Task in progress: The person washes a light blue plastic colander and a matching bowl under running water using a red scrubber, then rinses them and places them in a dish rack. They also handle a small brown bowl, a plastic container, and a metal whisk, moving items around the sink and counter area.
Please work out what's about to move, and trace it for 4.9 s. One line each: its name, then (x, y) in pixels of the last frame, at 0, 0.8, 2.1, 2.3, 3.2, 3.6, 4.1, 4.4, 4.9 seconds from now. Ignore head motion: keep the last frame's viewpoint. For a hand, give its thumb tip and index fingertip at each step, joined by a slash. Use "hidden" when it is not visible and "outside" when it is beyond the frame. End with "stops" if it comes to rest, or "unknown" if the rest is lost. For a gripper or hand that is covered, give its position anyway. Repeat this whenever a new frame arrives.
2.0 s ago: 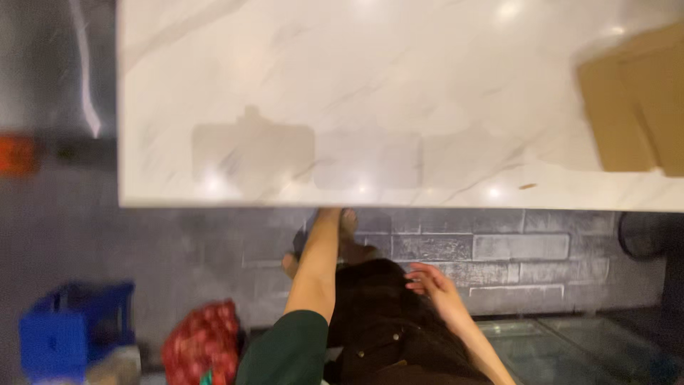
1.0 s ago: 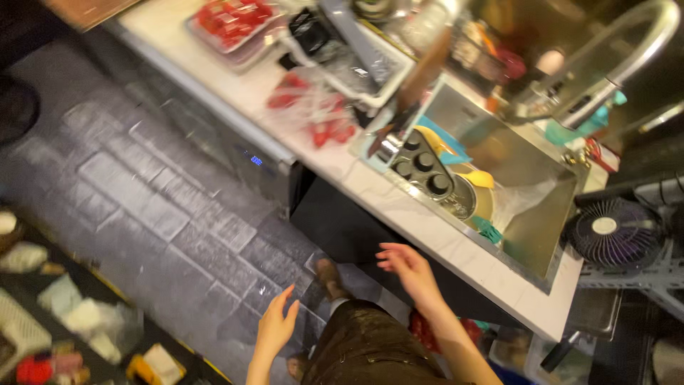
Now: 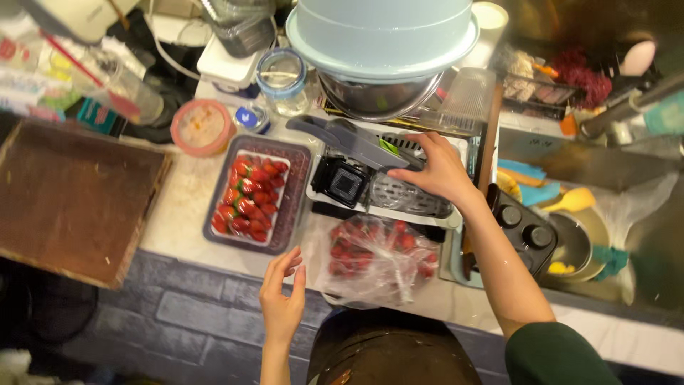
gray mandoline slicer: (358, 141) (380, 154) stops
clear round plastic containers (stack): hidden (403, 201) (338, 225) (345, 222) (418, 252) (456, 249) (473, 266) (462, 259) (433, 245)
left hand: (302, 267)/(299, 249) (399, 230)/(394, 196) (349, 251)/(329, 198) (349, 250)/(333, 200) (406, 296)/(424, 217) (344, 193)/(326, 167) (321, 160)/(310, 161) (321, 156)/(316, 160) (329, 211)/(331, 210)
right hand: (392, 175)/(408, 138) (438, 197)/(443, 170) (438, 237)/(442, 200) (424, 231)/(450, 194) (416, 277)/(418, 223) (483, 277)/(442, 229) (491, 300)/(478, 243) (476, 290)/(465, 239) (453, 275)/(442, 225)

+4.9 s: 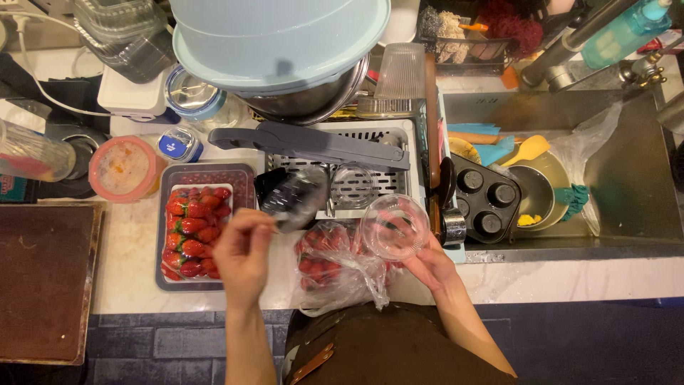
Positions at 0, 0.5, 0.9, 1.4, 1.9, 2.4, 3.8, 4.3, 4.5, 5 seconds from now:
gray mandoline slicer: (313, 145) (313, 145) (313, 145) (313, 145) (313, 145) (313, 145) (313, 145) (313, 145) (313, 145) (299, 142)
clear round plastic containers (stack): (394, 227) (388, 224) (399, 237) (434, 245) (439, 243) (425, 232) (272, 245) (337, 243) (307, 252) (238, 258)
clear round plastic lid: (296, 199) (379, 232) (395, 238) hidden hidden hidden hidden hidden hidden hidden
small clear plastic cup: (353, 187) (353, 187) (353, 187) (353, 187) (353, 187) (353, 187) (359, 180) (341, 237) hidden hidden
left hand: (270, 224)/(272, 222) (346, 255)/(352, 246) (372, 270)/(373, 260) (369, 193)/(337, 167) (368, 187)/(343, 168) (404, 259)/(405, 245) (264, 271)/(245, 215) (350, 271)/(300, 214) (312, 279)/(275, 219) (242, 285)/(198, 238)
right hand: (419, 253)/(400, 203) (416, 253)/(401, 202) (431, 241)/(404, 210) (461, 243)/(434, 214) (465, 245)/(438, 216) (444, 239)/(421, 217) (357, 190)/(363, 165) (356, 246)/(352, 213) (349, 242)/(340, 205) (379, 162)/(370, 134)

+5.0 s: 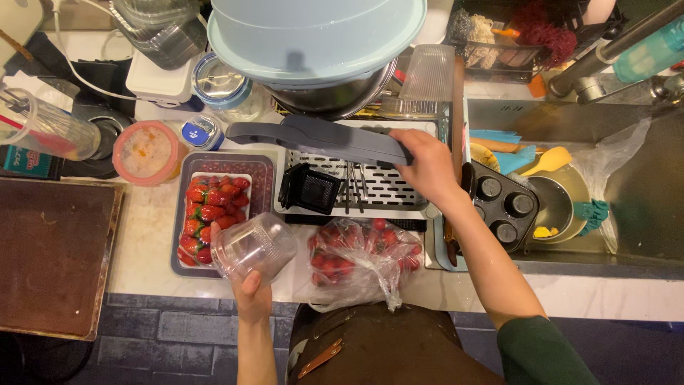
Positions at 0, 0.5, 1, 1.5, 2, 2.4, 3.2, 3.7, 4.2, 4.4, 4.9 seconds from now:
gray mandoline slicer: (324, 138) (351, 134) (348, 147) (361, 138) stops
clear round plastic containers (stack): (254, 249) (283, 263) (265, 216) (294, 160) (296, 156) (295, 154) (296, 166) (325, 201) (366, 213) (329, 222) (264, 247)
clear round plastic lid: hidden hidden hidden hidden hidden hidden (365, 180) (411, 186) (371, 211) hidden hidden
black square container with clear lid: (317, 190) (317, 190) (317, 190) (317, 190) (317, 190) (317, 190) (317, 190) (317, 190) (317, 190) (317, 190) (337, 193)
left hand: (258, 276)/(216, 226) (236, 274)/(290, 220) (218, 229)/(266, 178) (259, 157)/(293, 137) (263, 150)/(294, 135) (262, 147)/(290, 133) (266, 160)/(293, 140) (349, 229)/(316, 167) (382, 247)/(379, 190) (349, 248)/(313, 183) (288, 264)/(224, 211)
right hand: (399, 164)/(393, 135) (439, 167)/(442, 145) (401, 171)/(390, 145) (358, 207)/(354, 203) (340, 180)/(339, 177) (346, 177)/(332, 157) (393, 180)/(394, 167) (424, 192)/(424, 170) (378, 212)/(382, 183) (382, 198)/(378, 169) (342, 211)/(350, 171)

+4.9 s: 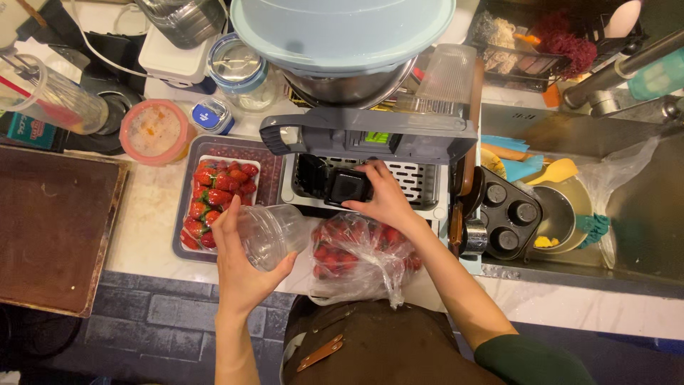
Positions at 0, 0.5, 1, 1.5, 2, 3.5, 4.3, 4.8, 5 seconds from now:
clear round plastic containers (stack): (270, 235) (293, 233) (324, 243) (316, 302) (311, 305) (301, 270) (364, 206) (375, 215) (398, 242)
clear round plastic lid: hidden hidden hidden hidden hidden (362, 187) (397, 199) (378, 211) hidden
black square container with clear lid: (347, 187) (371, 184) (358, 214) (321, 244) (332, 246) (309, 224) (340, 196) (356, 181) (356, 181)
left hand: (293, 255)/(233, 196) (312, 256)/(260, 192) (337, 277)/(306, 193) (320, 340)/(322, 252) (306, 335)/(313, 251) (309, 303)/(294, 227) (365, 239)/(367, 169) (381, 245)/(394, 203) (398, 290)/(422, 239)
right hand: (347, 206)/(358, 166) (391, 198)/(401, 167) (391, 228)/(391, 202) (339, 246)/(326, 216) (353, 187)/(351, 172) (360, 209)/(376, 167) (401, 205)/(396, 189) (374, 215)/(396, 174) (399, 241)/(417, 203)

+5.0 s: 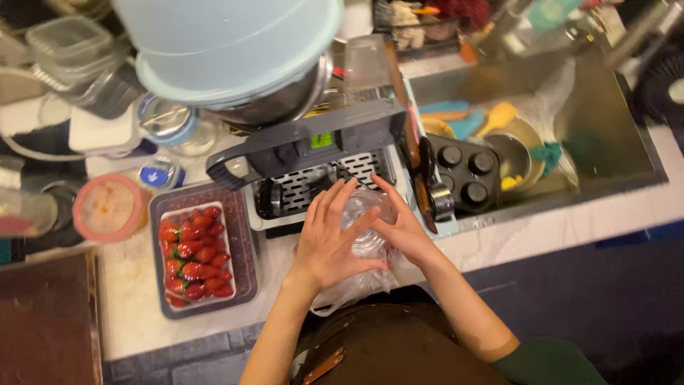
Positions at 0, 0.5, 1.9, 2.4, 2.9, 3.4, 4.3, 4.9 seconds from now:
clear round plastic containers (stack): (366, 221) outside outside outside outside outside outside outside
left hand: (379, 264)/(377, 208) outside outside outside outside outside outside outside
right hand: (368, 221)/(373, 181) outside outside outside unknown

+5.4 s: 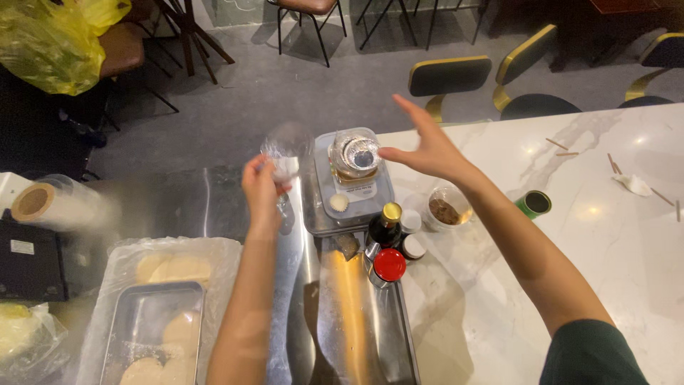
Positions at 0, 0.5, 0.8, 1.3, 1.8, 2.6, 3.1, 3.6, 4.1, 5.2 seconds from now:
clear round plastic lid: (286, 151) (315, 143) (334, 148) (342, 162) hidden hidden hidden hidden hidden hidden
left hand: (270, 159)/(269, 153) (312, 140)/(302, 130) (324, 141)/(312, 135) (317, 191)/(316, 190) outside outside unknown
right hand: (382, 158)/(396, 98) (488, 298)/(496, 256) (502, 370)/(511, 335) outside outside outside outside outside outside unknown

